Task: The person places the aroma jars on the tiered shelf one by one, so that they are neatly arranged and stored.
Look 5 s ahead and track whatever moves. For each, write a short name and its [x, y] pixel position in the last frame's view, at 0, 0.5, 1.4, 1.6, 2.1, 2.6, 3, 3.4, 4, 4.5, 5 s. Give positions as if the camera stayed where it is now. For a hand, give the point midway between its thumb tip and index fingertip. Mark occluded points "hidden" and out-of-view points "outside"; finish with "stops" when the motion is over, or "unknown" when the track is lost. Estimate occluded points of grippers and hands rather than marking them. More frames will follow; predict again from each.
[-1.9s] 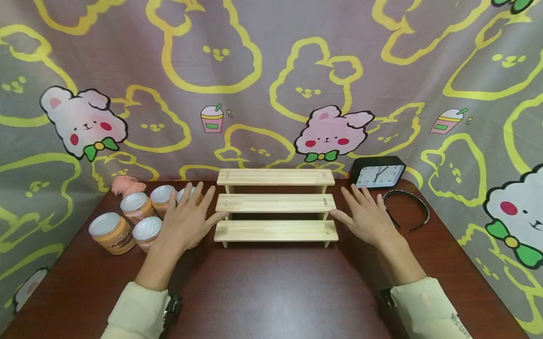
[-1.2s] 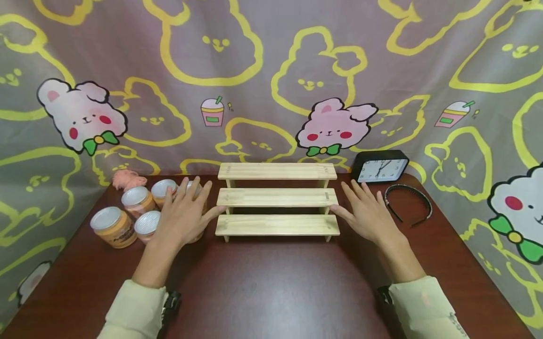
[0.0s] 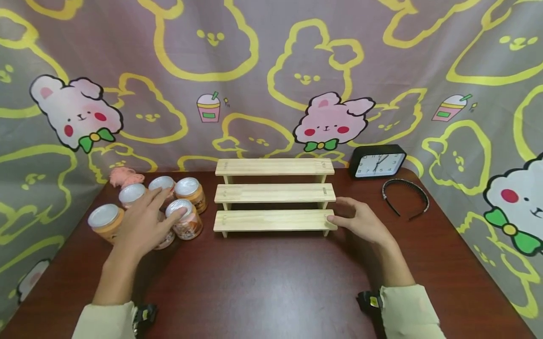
peach aroma jar with white lid: [161, 234] [161, 234] [162, 225] [162, 224] [157, 217] [156, 202] [172, 193] [201, 192] [235, 185] [237, 183] [252, 181]
left hand: [176, 200] [170, 210] [152, 218] [152, 217] [145, 208] [144, 190] [156, 183] [180, 182] [215, 174] [231, 172] [243, 170]
right hand: [332, 209] [332, 215] [334, 219] stops

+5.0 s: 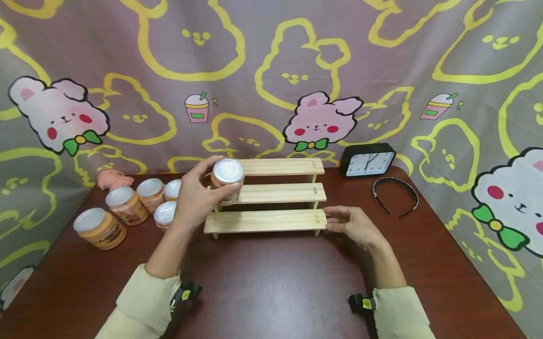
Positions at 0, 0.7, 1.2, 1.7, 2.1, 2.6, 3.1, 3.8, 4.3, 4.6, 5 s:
peach aroma jar with white lid: [227, 181] [248, 176] [263, 168] [279, 162] [290, 158] [293, 151] [299, 148] stops
left hand: [232, 171] [251, 164] [267, 156] [284, 149] [294, 144] [297, 137] [304, 135] [307, 133] [303, 134] [291, 136] [271, 138]

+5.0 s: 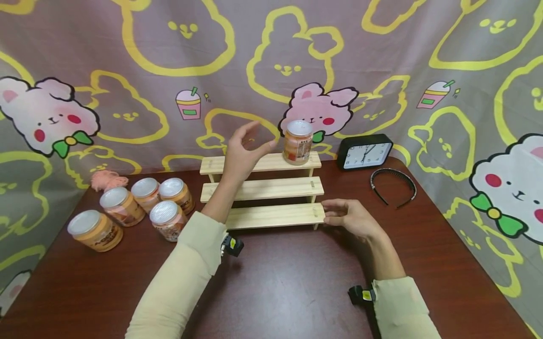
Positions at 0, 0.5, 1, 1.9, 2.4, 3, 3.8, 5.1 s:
left hand: [266, 133] [246, 145] [225, 155] [192, 171] [175, 181] [164, 196] [169, 210] [166, 199]

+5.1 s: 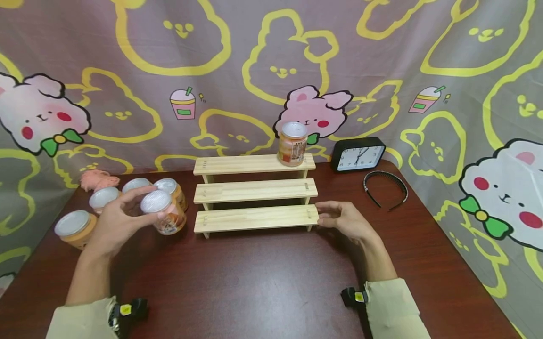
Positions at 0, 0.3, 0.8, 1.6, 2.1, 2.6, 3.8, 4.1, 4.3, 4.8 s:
peach aroma jar with white lid: [164, 213] [165, 207] [167, 195] [187, 170] [199, 155] [210, 152] [217, 147] stops
left hand: [159, 200] [159, 194] [163, 182] [185, 156] [197, 140] [208, 138] [217, 131] [215, 131] [214, 132] [200, 137]

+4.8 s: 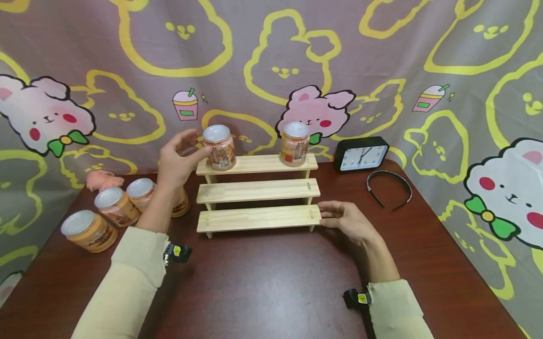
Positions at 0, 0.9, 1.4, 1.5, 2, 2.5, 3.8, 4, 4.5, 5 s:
orange aroma jar with white lid: [178, 202] [178, 202] [178, 202] [178, 202] [180, 198] [180, 198] [172, 192] [173, 190] [180, 189] [186, 184]
left hand: [202, 138] [181, 162] [177, 169] [177, 170] [184, 180] [183, 182] [174, 176] [176, 175] [184, 175] [191, 172]

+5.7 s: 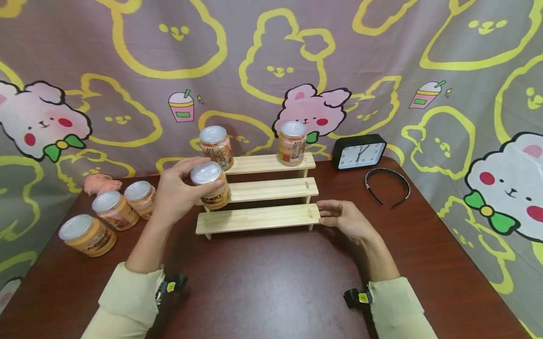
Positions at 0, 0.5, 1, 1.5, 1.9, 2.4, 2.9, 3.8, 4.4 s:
orange aroma jar with white lid: [211, 186] [223, 183] [235, 181] [248, 177] [261, 175] [274, 173] [285, 172] [293, 174] [295, 175]
left hand: [216, 171] [228, 168] [241, 165] [254, 162] [265, 160] [277, 158] [290, 159] [298, 161] [302, 162]

